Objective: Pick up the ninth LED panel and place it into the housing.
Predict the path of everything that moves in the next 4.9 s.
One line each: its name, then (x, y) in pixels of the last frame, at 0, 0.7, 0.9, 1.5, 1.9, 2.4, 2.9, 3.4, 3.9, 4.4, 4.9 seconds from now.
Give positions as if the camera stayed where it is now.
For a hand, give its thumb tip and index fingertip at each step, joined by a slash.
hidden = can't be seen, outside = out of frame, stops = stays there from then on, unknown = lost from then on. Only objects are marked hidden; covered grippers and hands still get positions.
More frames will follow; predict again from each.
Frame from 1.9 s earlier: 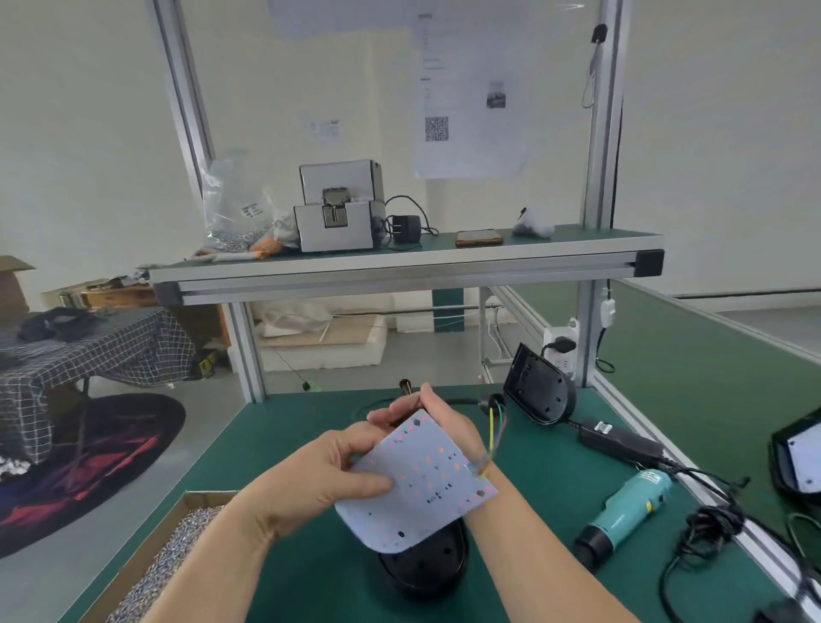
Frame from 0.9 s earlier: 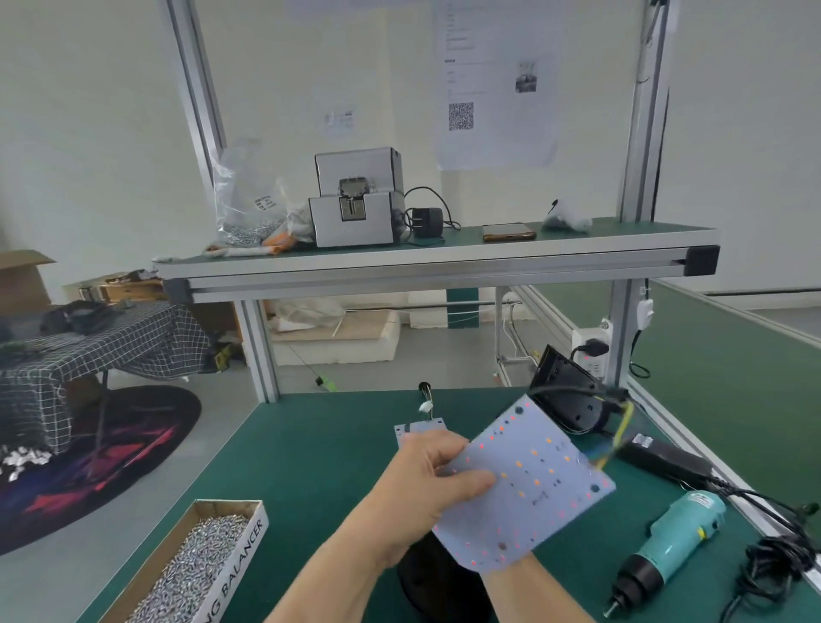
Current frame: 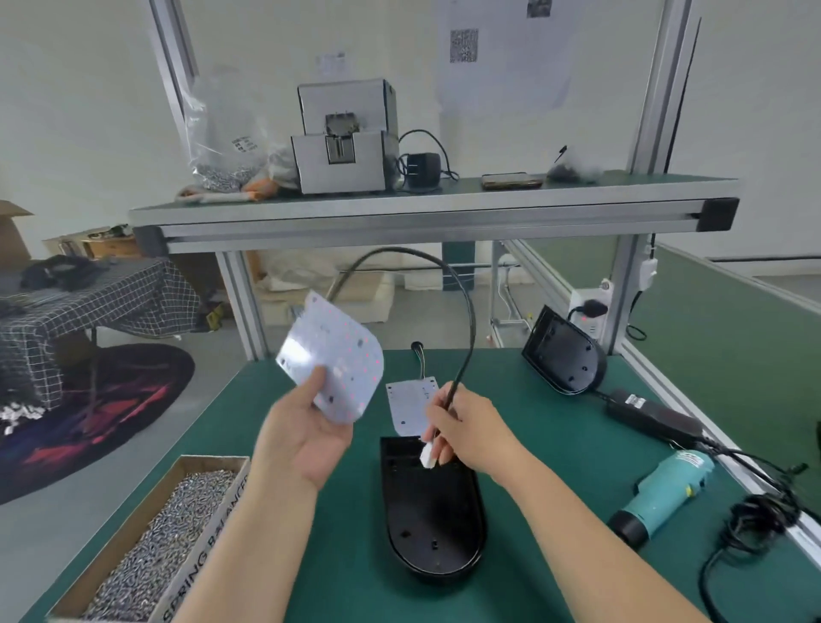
white LED panel with black cable: (331, 357) (415, 501) (416, 475) (430, 459) (404, 458) (402, 503) (365, 507) (375, 490) (374, 449) (353, 463) (371, 480)
black plastic housing: (432, 506) (432, 506) (471, 477) (493, 461) (430, 483) (428, 540) (395, 520) (412, 522) (418, 487) (388, 478) (408, 493)
left hand: (328, 366)/(343, 358) (401, 497)/(413, 473) (402, 470)/(417, 449) (413, 449)/(435, 427) (384, 434)/(406, 423) (379, 475)/(403, 462) (344, 482)/(368, 459) (351, 481)/(380, 456) (335, 452)/(375, 428) (321, 477)/(354, 446) (359, 489)/(377, 459)
right hand: (432, 406)/(434, 417) (432, 425)/(440, 436) (432, 401)/(445, 411) (469, 363)/(477, 371) (448, 431)/(449, 372) (485, 438)/(493, 471) (593, 327)/(548, 358) (526, 335)/(528, 337) (441, 462)/(406, 436) (536, 410)/(512, 398) (430, 394)/(416, 382)

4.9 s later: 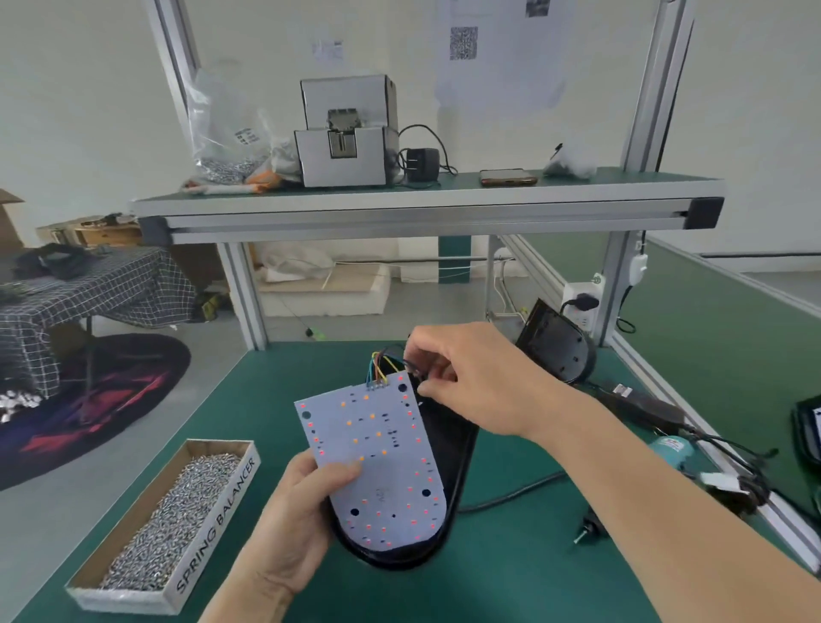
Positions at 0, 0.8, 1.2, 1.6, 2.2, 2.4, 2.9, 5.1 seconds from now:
white LED panel with black cable: (373, 460) (417, 498) (402, 487) (417, 501) (437, 510) (437, 511) (413, 499) (406, 456)
black plastic housing: (408, 470) (431, 499) (421, 486) (436, 500) (444, 506) (445, 508) (438, 505) (439, 458)
left hand: (361, 468)/(378, 441) (416, 471)/(421, 453) (395, 460)/(401, 441) (411, 464)/(421, 452) (428, 482)/(445, 481) (428, 486)/(429, 499) (400, 465)/(417, 465) (396, 425)/(408, 427)
right hand: (428, 381)/(415, 369) (428, 434)/(440, 417) (429, 425)/(430, 418) (443, 432)/(449, 414) (446, 438)/(463, 424) (439, 444)/(452, 427) (456, 431)/(425, 425) (516, 377)/(506, 368)

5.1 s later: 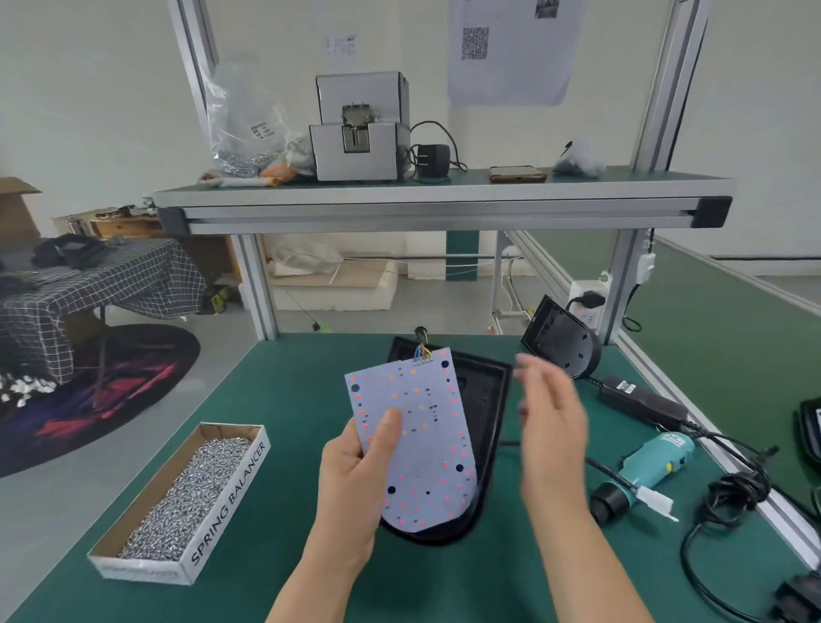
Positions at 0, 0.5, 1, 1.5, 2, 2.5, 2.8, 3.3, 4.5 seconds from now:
white LED panel with black cable: (413, 439) (444, 491) (441, 476) (451, 500) (444, 533) (438, 527) (428, 529) (427, 528) hidden
black plastic housing: (445, 442) (460, 491) (438, 475) (451, 500) (445, 531) (440, 527) (429, 529) (428, 528) (374, 509)
left hand: (404, 409)/(416, 412) (426, 458)/(437, 462) (407, 441)/(386, 402) (430, 469)/(427, 432) (434, 484)/(427, 453) (434, 475)/(414, 452) (407, 453)/(406, 420) (407, 452)/(402, 427) (330, 503)/(338, 476)
right hand: (521, 368)/(511, 358) (459, 430)/(463, 397) (476, 412)/(464, 386) (487, 439)/(487, 374) (456, 474)/(487, 487) (454, 439)/(465, 442) (464, 443)/(455, 447) (460, 448)/(457, 441) (436, 465)/(429, 465)

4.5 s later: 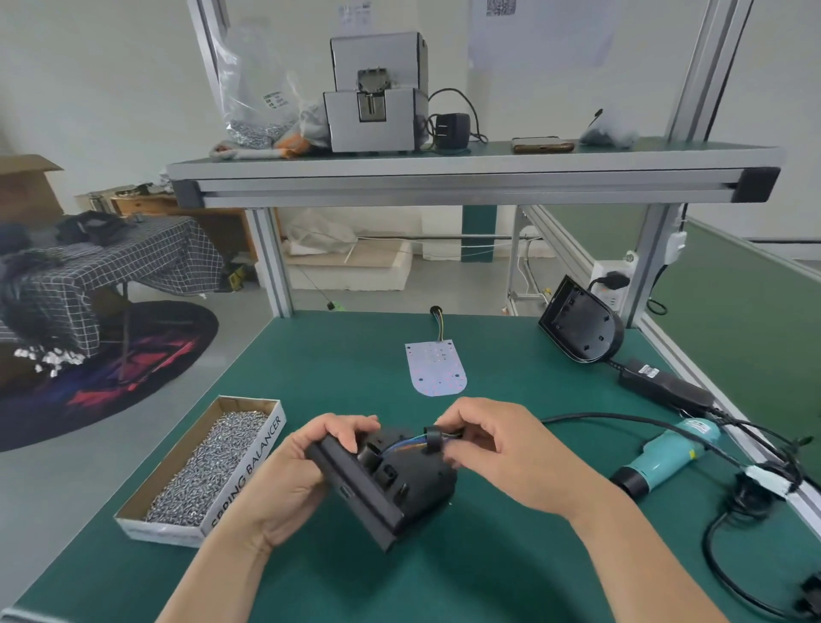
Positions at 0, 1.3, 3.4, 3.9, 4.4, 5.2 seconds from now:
black plastic housing: (385, 486) (398, 516) (356, 419) (369, 419) (403, 437) (458, 496)
left hand: (342, 478)/(350, 452) (374, 443)/(387, 437) unknown
right hand: (448, 444)/(441, 444) (391, 438)/(402, 450) (436, 376)/(415, 370) (435, 383)/(413, 358) (438, 396)/(423, 387) (468, 461)/(451, 409)

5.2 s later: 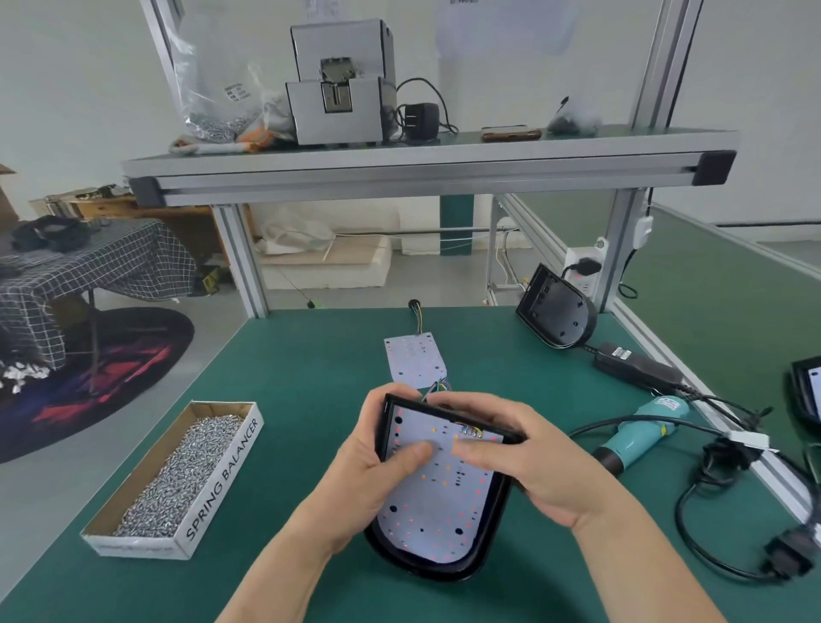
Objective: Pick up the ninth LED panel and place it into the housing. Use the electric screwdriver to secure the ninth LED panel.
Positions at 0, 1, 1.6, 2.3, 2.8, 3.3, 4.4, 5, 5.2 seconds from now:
white LED panel with black cable: (436, 484) (458, 479) (447, 478) (441, 479) (450, 482) stops
black plastic housing: (439, 486) (459, 480) (447, 477) (441, 478) (448, 478) stops
left hand: (430, 443)/(419, 397) (443, 427)/(430, 398) (425, 432)/(415, 418) (429, 426)/(414, 408) (343, 403)/(344, 404) (216, 443)/(229, 439) (194, 439)/(200, 437) (217, 407)/(221, 403) (363, 400)/(365, 398)
right hand: (447, 450)/(430, 400) (468, 444)/(474, 412) (469, 464)/(502, 483) (474, 456)/(489, 447) (481, 475)/(485, 459) stops

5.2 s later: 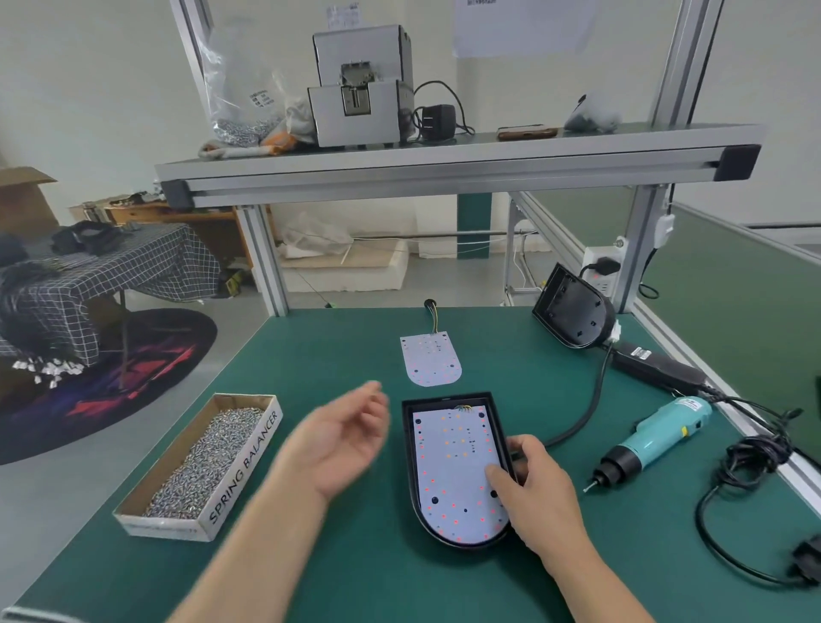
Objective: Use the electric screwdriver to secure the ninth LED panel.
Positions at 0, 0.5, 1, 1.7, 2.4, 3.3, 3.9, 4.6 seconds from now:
teal electric screwdriver: (653, 439) (653, 439) (655, 441) (681, 380) (594, 325) (596, 331) (592, 332) (599, 311)
pinch of small silver screws: hidden (451, 435) (451, 440) (473, 431) (495, 422) (494, 418) (492, 417) hidden
left hand: (379, 393)/(381, 390) (466, 407)/(469, 405) (468, 411)/(472, 407) (490, 422)/(495, 421) (492, 425)/(501, 423) (490, 424)/(497, 421) (489, 430)/(494, 419) (479, 427)/(477, 405)
right hand: (491, 470)/(494, 455) (486, 463)/(495, 456) (622, 431)/(702, 412) (679, 342)/(648, 329) (563, 296)/(569, 314) (570, 299)/(576, 318) (565, 304)/(570, 321) (564, 288)/(572, 303)

